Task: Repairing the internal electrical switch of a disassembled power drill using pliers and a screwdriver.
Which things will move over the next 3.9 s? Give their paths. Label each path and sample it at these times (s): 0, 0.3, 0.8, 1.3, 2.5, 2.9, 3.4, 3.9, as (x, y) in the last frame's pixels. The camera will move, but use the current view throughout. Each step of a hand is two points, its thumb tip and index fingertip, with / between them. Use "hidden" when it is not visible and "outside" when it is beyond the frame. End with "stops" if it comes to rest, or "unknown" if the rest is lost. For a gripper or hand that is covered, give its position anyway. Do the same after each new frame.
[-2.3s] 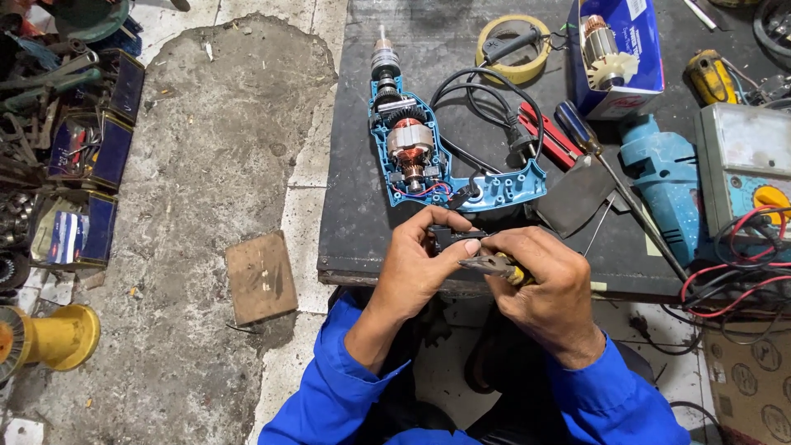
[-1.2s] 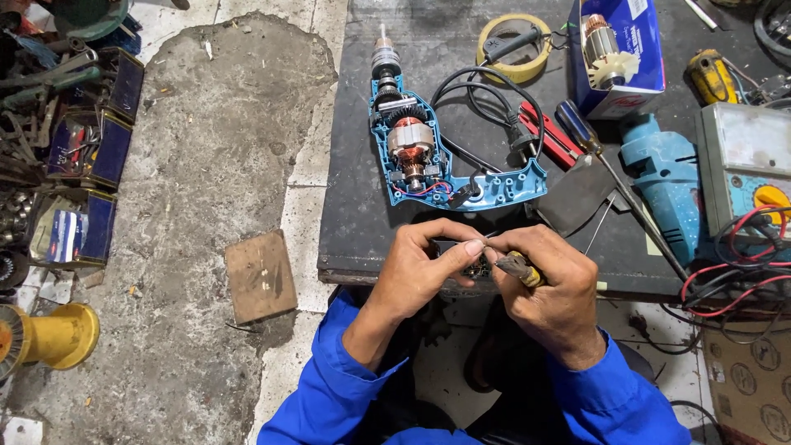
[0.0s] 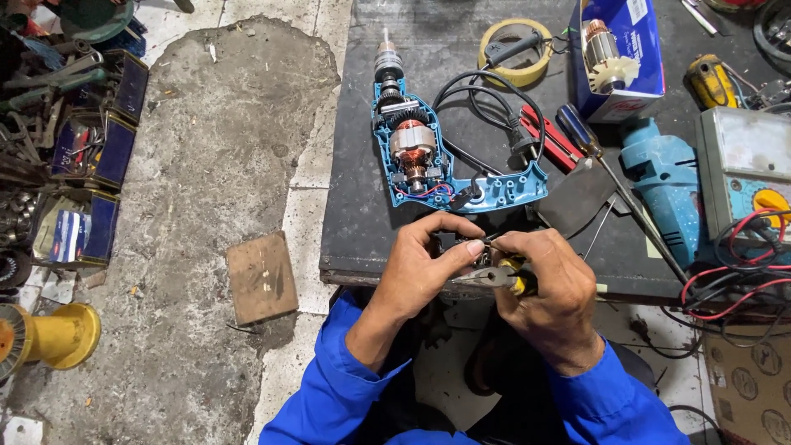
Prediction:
yellow-handled needle-nose pliers: (509, 278) (514, 275) (514, 268) (516, 261) (503, 272) (515, 268) (528, 263) (534, 255)
left hand: (483, 242)/(480, 227) (478, 242)/(471, 221) (470, 245)/(473, 220) (480, 260)/(482, 215) (484, 252)/(477, 229) (484, 250)/(477, 231) (478, 250)/(471, 225) (478, 245)/(471, 220)
right hand: (499, 248)/(494, 247) (499, 248)/(501, 242) (499, 250)/(506, 240) (502, 258)/(511, 234) (496, 254)/(493, 245) (500, 260)/(500, 242) stops

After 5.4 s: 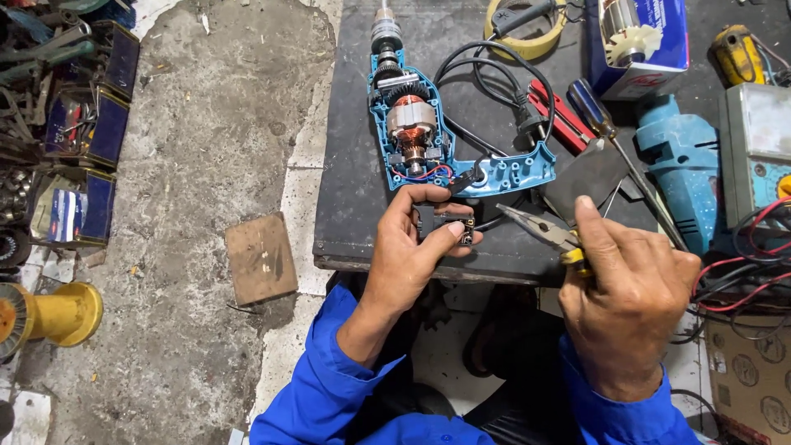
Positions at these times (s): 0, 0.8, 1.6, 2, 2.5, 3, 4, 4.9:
yellow-handled needle-nose pliers: (566, 244) (567, 279) (534, 264) (530, 263) stops
left hand: (459, 224)/(449, 198) (447, 226)/(442, 204) (446, 227)/(449, 209) (449, 228)/(449, 210) (448, 228)/(447, 206) (440, 223)/(441, 204) (440, 222)/(441, 208) (428, 219)/(444, 207)
right hand: (592, 265)/(579, 203) (539, 282)/(548, 238) (584, 261)/(545, 231) (578, 265)/(540, 229) (571, 260)/(539, 234) (558, 252)/(548, 242) stops

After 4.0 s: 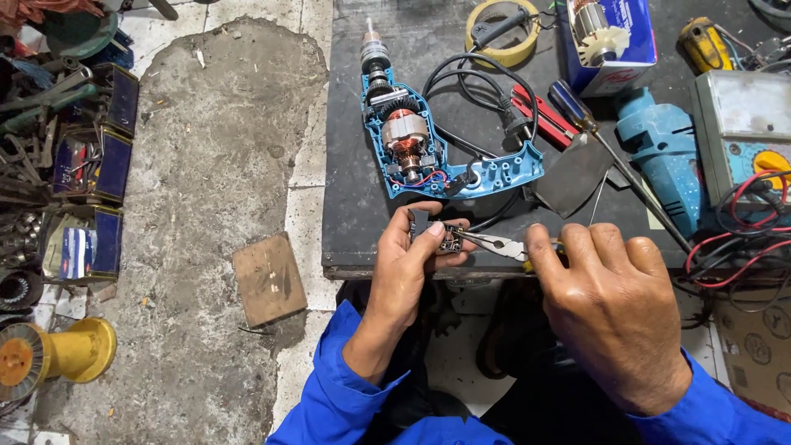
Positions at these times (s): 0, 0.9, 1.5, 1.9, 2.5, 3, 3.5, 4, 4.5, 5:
yellow-handled needle-nose pliers: (522, 252) (522, 254) (522, 255) (522, 249) (466, 250) (459, 249) (519, 233) (528, 255) (520, 265) (516, 260)
left hand: (440, 224)/(440, 211) (428, 222)/(443, 210) (433, 223)/(445, 211) (434, 221)/(444, 211) (443, 223)/(453, 212) (446, 228)/(452, 213) (442, 225)/(450, 213) (445, 231)/(446, 207) (449, 235)/(449, 207) (452, 238)/(453, 209)
right hand: (552, 244)/(542, 232) (556, 246)/(539, 236) (553, 241)/(540, 235) (561, 246)/(538, 227) (492, 256)/(461, 231) (484, 246)/(461, 233) (504, 242)/(504, 216) (523, 280)/(522, 250) (545, 287)/(545, 281) (538, 279)/(544, 278)

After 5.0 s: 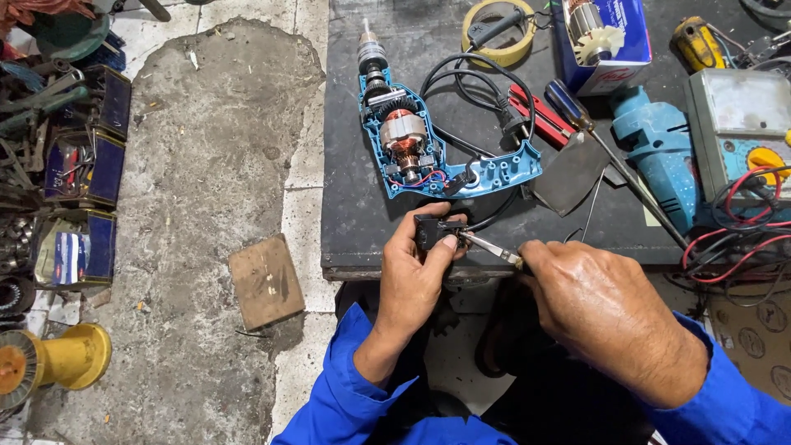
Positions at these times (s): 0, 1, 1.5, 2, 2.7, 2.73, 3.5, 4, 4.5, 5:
yellow-handled needle-nose pliers: (514, 258) (517, 265) (521, 265) (523, 261) (518, 244) (520, 244) (528, 250) (540, 250) (530, 260) (526, 260)
black drill trigger switch: (439, 232) (436, 230) (421, 240) (420, 239) (447, 254) (447, 254) (437, 244) (421, 245) stops
left hand: (450, 238)/(451, 209) (449, 233)/(444, 205) (454, 232)/(440, 234) (458, 229)/(441, 232) (490, 255)/(472, 253) (489, 252)/(473, 249) (478, 238)/(476, 236) (462, 231)/(455, 231) stops
right hand: (536, 277)/(542, 276) (528, 289)/(525, 267) (525, 286)/(520, 266) (528, 286)/(520, 258) (496, 259)/(493, 238) (500, 257)/(495, 237) (491, 248)/(500, 234) (531, 265)/(533, 217) (556, 280)/(532, 237) (552, 283)/(531, 238)

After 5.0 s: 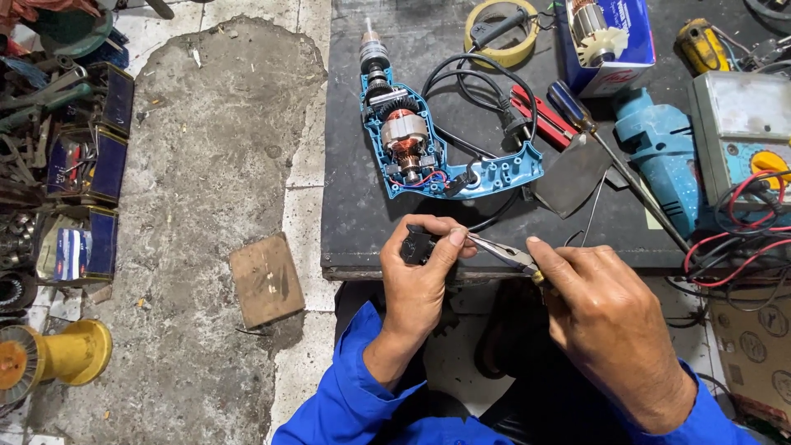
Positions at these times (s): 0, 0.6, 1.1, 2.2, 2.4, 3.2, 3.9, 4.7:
yellow-handled needle-nose pliers: (526, 262) (523, 262) (522, 262) (508, 274) (505, 273) stops
black drill trigger switch: (417, 247) (416, 247) (416, 248) (423, 241) (421, 238) (433, 238) (433, 238) (440, 239)
left hand: (459, 230)/(450, 233) (458, 233)/(447, 235) (457, 232)/(448, 236) (383, 213)/(428, 220) (382, 211)/(426, 217) (393, 208)/(436, 216) (393, 207)/(436, 215) (407, 207)/(445, 217)
right hand: (553, 285)/(532, 240) (548, 281)/(529, 241) (544, 282)/(525, 240) (504, 301)/(510, 249) (499, 300)/(510, 249) (502, 290)/(515, 244) stops

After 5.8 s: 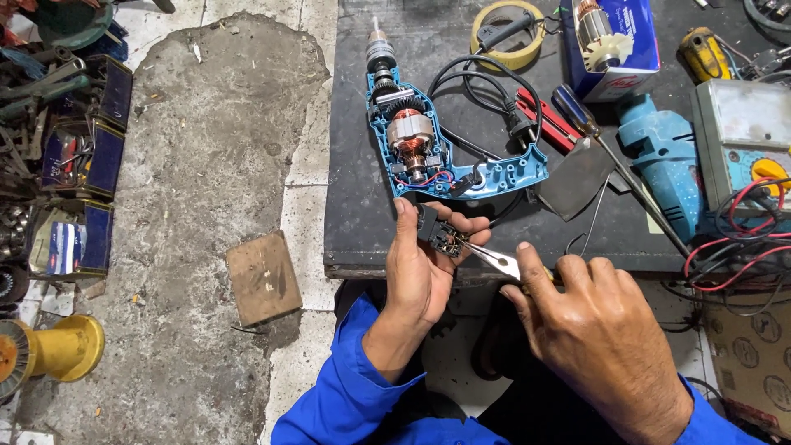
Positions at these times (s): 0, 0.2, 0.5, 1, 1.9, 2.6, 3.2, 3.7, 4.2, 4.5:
yellow-handled needle-nose pliers: (514, 268) (513, 267) (512, 267) (510, 264) (506, 266) (497, 271) (507, 276) stops
left hand: (399, 203)/(446, 210) (400, 202)/(446, 211) (400, 202)/(446, 211) (402, 201)/(445, 212) (402, 204)/(442, 213) (376, 210)/(447, 210) (378, 206)/(445, 215) (394, 203)/(443, 217) stops
right hand: (508, 292)/(523, 247) (507, 291)/(524, 246) (507, 290)/(521, 245) (503, 287)/(520, 244) (497, 289)/(516, 243) (486, 294)/(505, 247) (485, 291)/(479, 246) stops

